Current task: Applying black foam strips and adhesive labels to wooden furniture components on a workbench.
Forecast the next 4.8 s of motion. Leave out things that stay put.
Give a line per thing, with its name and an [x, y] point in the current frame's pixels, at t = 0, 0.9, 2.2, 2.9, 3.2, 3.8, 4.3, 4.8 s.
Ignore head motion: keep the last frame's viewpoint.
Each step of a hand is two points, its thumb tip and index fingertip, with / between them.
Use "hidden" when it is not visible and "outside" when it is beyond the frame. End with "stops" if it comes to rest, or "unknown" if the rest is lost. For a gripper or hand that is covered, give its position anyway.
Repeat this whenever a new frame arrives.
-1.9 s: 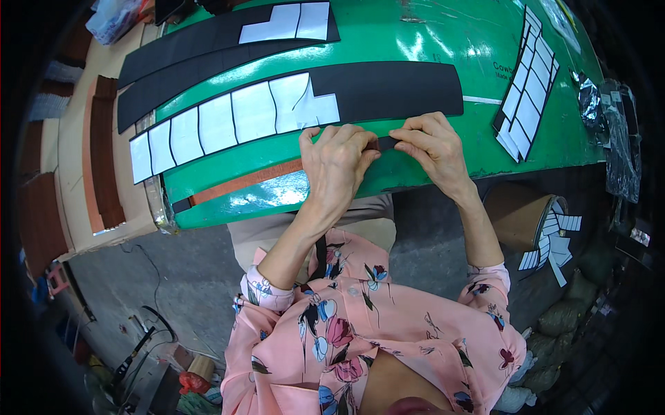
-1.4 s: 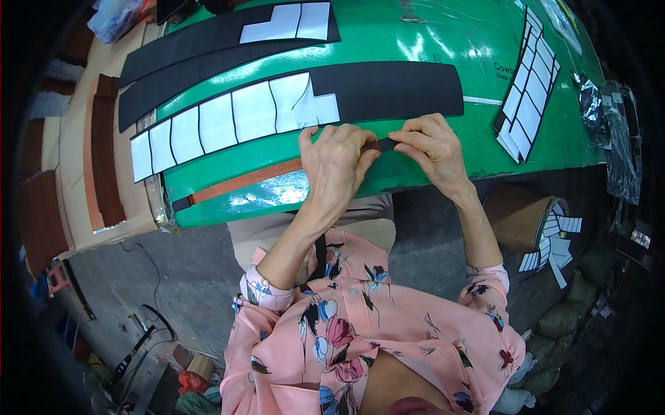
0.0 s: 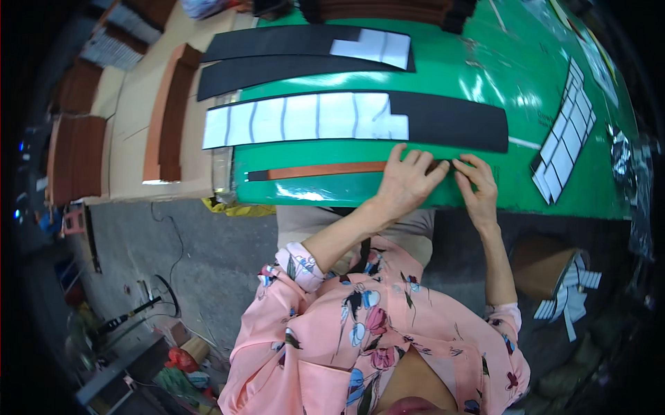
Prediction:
curved brown wooden rail: [353, 167] [356, 135] stops
curved brown wooden rail: [161, 109] [161, 109] [393, 177] [392, 175] [393, 174] [393, 172] [383, 170] [375, 173]
small black foam pad: hidden hidden hidden hidden hidden [335, 162] [309, 178] [308, 178]
left hand: [428, 177]/[442, 165] [241, 153]/[227, 134] [315, 197]/[316, 171] [330, 189]/[321, 172] [332, 188]/[323, 170] [324, 187]/[313, 168] [317, 186]/[311, 170] unknown
right hand: [458, 175]/[456, 162] [479, 137]/[480, 127] [400, 188]/[397, 170] [421, 116]/[418, 105] [419, 107]/[417, 104] [335, 168]/[330, 156] [317, 186]/[315, 172] [319, 184]/[314, 172]

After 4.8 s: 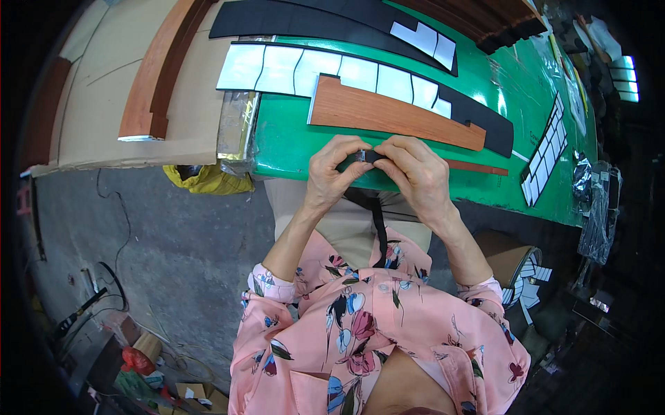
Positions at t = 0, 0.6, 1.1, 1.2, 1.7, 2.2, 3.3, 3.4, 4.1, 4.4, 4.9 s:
curved brown wooden rail: [428, 162] [429, 160] [435, 161] [440, 160] [443, 164] [435, 165] [430, 165] [428, 165] [432, 156] [441, 157] [441, 156]
small black foam pad: [372, 156] [371, 155] [372, 155] [373, 154] [369, 158] hidden hidden hidden [350, 138] [338, 138] [352, 137]
small black foam pad: hidden hidden hidden hidden hidden hidden [425, 27] [426, 27] [494, 147] [491, 170] [481, 168]
right hand: [381, 164]/[384, 151] [380, 162]/[382, 150] [397, 167]/[394, 150] [396, 170]/[391, 153] [408, 167]/[401, 154] [411, 42]/[408, 33] [426, 26]/[420, 28] [430, 24]/[421, 27] [499, 153]/[491, 140] [493, 174]/[494, 164] [483, 174]/[486, 164]

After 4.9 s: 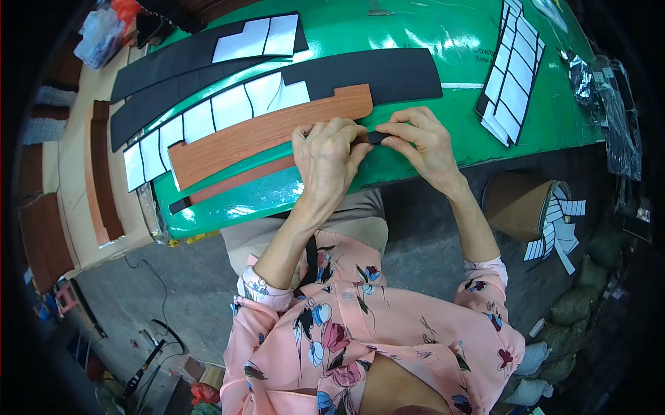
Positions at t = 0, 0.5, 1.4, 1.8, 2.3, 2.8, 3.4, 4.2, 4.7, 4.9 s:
curved brown wooden rail: [283, 164] [282, 164] [284, 163] [284, 164] [279, 164] [293, 158] [293, 159] [294, 160] [296, 154] [277, 169]
small black foam pad: [180, 205] [180, 205] [180, 206] [182, 206] [195, 198] [217, 190] [219, 190] [218, 189] [212, 188] [200, 201]
small black foam pad: [378, 137] [376, 137] [386, 133] [389, 135] hidden hidden hidden [401, 132] [398, 126] [382, 140]
left hand: [368, 147]/[362, 133] [369, 148]/[361, 133] [365, 147]/[374, 132] [375, 147]/[378, 136] [383, 148]/[387, 134] [389, 143]/[399, 127] [388, 142]/[392, 130] [376, 158]/[384, 136] [181, 231]/[168, 219] [196, 211]/[187, 196]
right hand: [386, 142]/[384, 128] [384, 142]/[382, 129] [401, 148]/[394, 129] [399, 146]/[396, 130] [404, 136]/[399, 124] [405, 136]/[401, 125] [402, 131]/[400, 117] [410, 121]/[400, 112] [419, 114]/[412, 107] [397, 131]/[396, 121]

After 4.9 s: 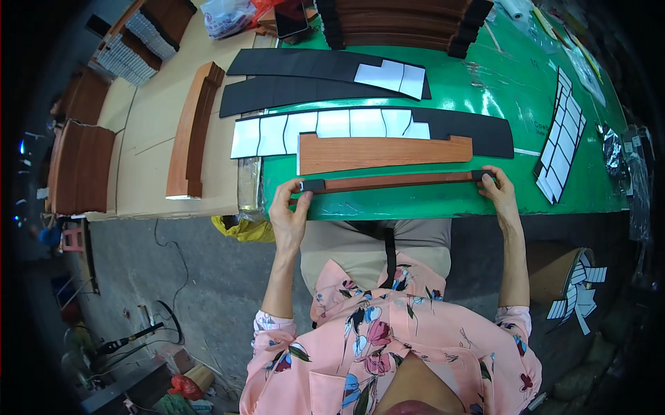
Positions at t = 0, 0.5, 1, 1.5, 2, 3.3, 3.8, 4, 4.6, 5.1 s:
curved brown wooden rail: [384, 151] [384, 151] [387, 140] [389, 158] [394, 164] [396, 163] [391, 167] stops
curved brown wooden rail: [395, 179] [394, 152] [389, 153] [389, 168] [394, 173] [397, 172] [392, 176] stops
small black foam pad: hidden [467, 133] [471, 145] [474, 158] [472, 164] stops
small black foam pad: [313, 186] [303, 128] [308, 129] [307, 169] [313, 176] [315, 175] [311, 181] [313, 181] [307, 182] [303, 184]
small black foam pad: [481, 175] [472, 138] [469, 143] [476, 168] [473, 173] stops
left hand: [307, 193]/[300, 177] [293, 140]/[287, 139] [302, 144]/[294, 137] [306, 176]/[299, 154] [296, 164]/[301, 155] [292, 162]/[306, 156] [291, 167]/[306, 166] [292, 169]/[301, 161] [285, 173]/[300, 162] [280, 179]/[284, 171]
right hand: [485, 174]/[482, 168] [476, 145]/[477, 140] [474, 153]/[475, 146] [479, 173]/[480, 150] [488, 162]/[480, 152] [495, 164]/[479, 153] [486, 163]/[476, 156] [489, 164]/[482, 152] [494, 165]/[482, 152] [496, 166]/[485, 162]

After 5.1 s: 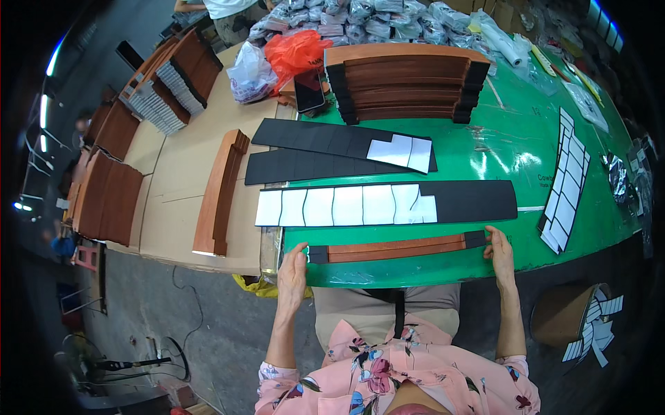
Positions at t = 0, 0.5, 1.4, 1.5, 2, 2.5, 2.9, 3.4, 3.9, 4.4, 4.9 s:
curved brown wooden rail: [397, 245] [398, 244] [412, 107] [413, 72] [411, 35] [406, 40] stops
curved brown wooden rail: [398, 253] [399, 252] [412, 128] [413, 92] [412, 49] [406, 53] stops
left hand: [299, 253]/[303, 245] [296, 238]/[312, 244] [297, 131]/[297, 114] [301, 92]/[305, 80] [321, 47]/[328, 48] [319, 54]/[323, 59] [318, 45]/[312, 39] [319, 205]/[328, 187] [288, 258]/[288, 255] stops
right hand: [497, 231]/[487, 228] [485, 225]/[475, 229] [524, 132]/[518, 122] [523, 97]/[516, 89] [498, 49]/[496, 47] [493, 53]/[491, 52] [492, 52]/[492, 53] [523, 178]/[522, 169] [518, 244]/[515, 240] stops

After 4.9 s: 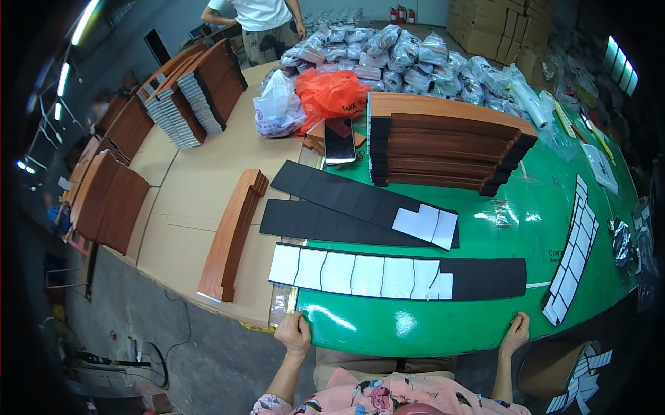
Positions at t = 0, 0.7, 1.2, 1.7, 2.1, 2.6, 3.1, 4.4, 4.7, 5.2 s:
curved brown wooden rail: [226, 233] [226, 233] [226, 233] [226, 233] [226, 233] [226, 233] [226, 233] [228, 239] [372, 296] [427, 327]
right hand: [520, 317]/[519, 314] [521, 314]/[520, 312] [520, 315]/[519, 312] [520, 314]/[519, 311] [520, 314]/[519, 311] [519, 314]/[519, 311] [521, 310]/[521, 307] [527, 301]/[524, 295] [455, 323]/[457, 317] [451, 329]/[455, 320]

